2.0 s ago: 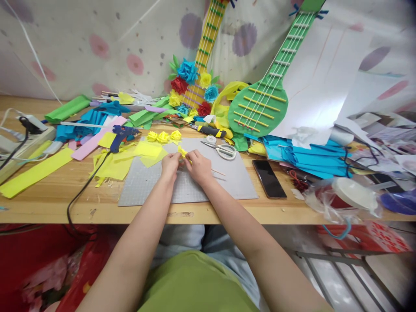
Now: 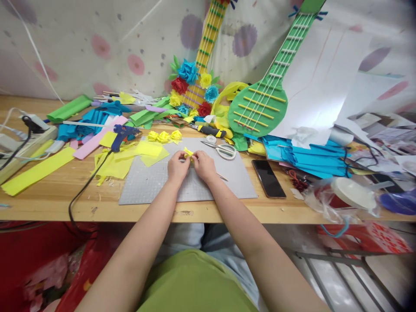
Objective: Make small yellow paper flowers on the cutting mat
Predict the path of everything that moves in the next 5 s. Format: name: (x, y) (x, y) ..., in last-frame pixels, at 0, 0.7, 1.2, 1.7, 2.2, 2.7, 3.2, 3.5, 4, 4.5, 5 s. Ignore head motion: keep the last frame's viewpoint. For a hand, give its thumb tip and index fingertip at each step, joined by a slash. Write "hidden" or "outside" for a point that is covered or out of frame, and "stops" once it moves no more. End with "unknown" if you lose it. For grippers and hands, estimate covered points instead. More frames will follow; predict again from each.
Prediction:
thin wooden stick: (208, 167) (209, 168) (212, 164) (211, 165) (212, 165) (210, 164) (209, 163) (209, 162) (209, 161) (206, 161) (197, 158)
left hand: (189, 158)/(189, 156) (189, 157)/(186, 155) (187, 155)/(187, 158) (186, 157)/(185, 159) (188, 158)/(186, 161) (187, 157)/(184, 159) (191, 157)/(188, 158) (187, 157)/(186, 158) (178, 153)/(179, 152) (184, 157)/(181, 154) (193, 162)/(190, 159)
right hand: (193, 157)/(192, 157) (193, 158)/(193, 158) (194, 158)/(193, 159) (192, 160)/(192, 161) (191, 160)/(193, 161) (190, 160)/(192, 162) (195, 158)/(194, 154) (196, 158)/(194, 155) (201, 156)/(202, 155) (197, 160)/(198, 155) (195, 160)/(197, 152)

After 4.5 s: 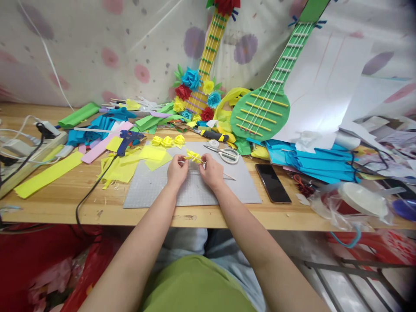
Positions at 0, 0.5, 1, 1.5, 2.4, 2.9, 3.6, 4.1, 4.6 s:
thin wooden stick: (209, 166) (200, 163) (210, 161) (207, 161) (204, 163) (205, 165) (202, 164) (203, 163) (198, 162)
left hand: (187, 161)/(185, 158) (196, 166)/(193, 163) (197, 165)/(196, 156) (191, 164)/(193, 161) (187, 162)/(187, 156) (189, 158)/(187, 154) (192, 157)/(184, 153) (194, 159)/(187, 154) (189, 157)/(184, 151)
right hand: (201, 164)/(201, 159) (198, 164)/(200, 156) (208, 160)/(209, 155) (203, 159)/(206, 156) (204, 163)/(201, 160) (205, 162)/(200, 159) (202, 164)/(197, 162) stops

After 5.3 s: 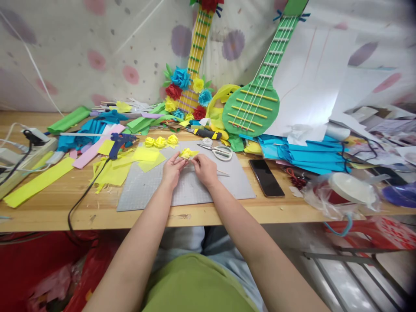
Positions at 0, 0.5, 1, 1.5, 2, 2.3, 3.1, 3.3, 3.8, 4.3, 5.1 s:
yellow crepe paper flower: (188, 153) (188, 152) (187, 150) (182, 151) (181, 153) (180, 155) stops
left hand: (185, 161)/(181, 151) (186, 159)/(182, 154) (184, 157)/(173, 157) (183, 157)/(174, 155) (183, 156)/(171, 159) stops

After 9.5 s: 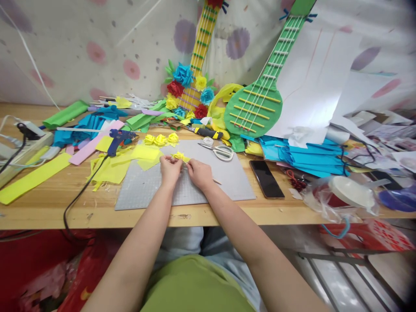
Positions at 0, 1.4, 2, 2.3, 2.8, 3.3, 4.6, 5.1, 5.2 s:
yellow crepe paper flower: (179, 157) (172, 151) (195, 153) (195, 152) (193, 153) (195, 153) (196, 154) stops
thin wooden stick: (190, 164) (196, 162) (198, 160) (197, 161) stops
left hand: (182, 160)/(171, 157) (172, 156)/(161, 154) (184, 158)/(179, 156) (193, 159)/(188, 159) (194, 160)/(186, 156) stops
right hand: (187, 165)/(188, 166) (197, 163)/(197, 161) (199, 162)/(198, 162) (198, 162)/(198, 162) stops

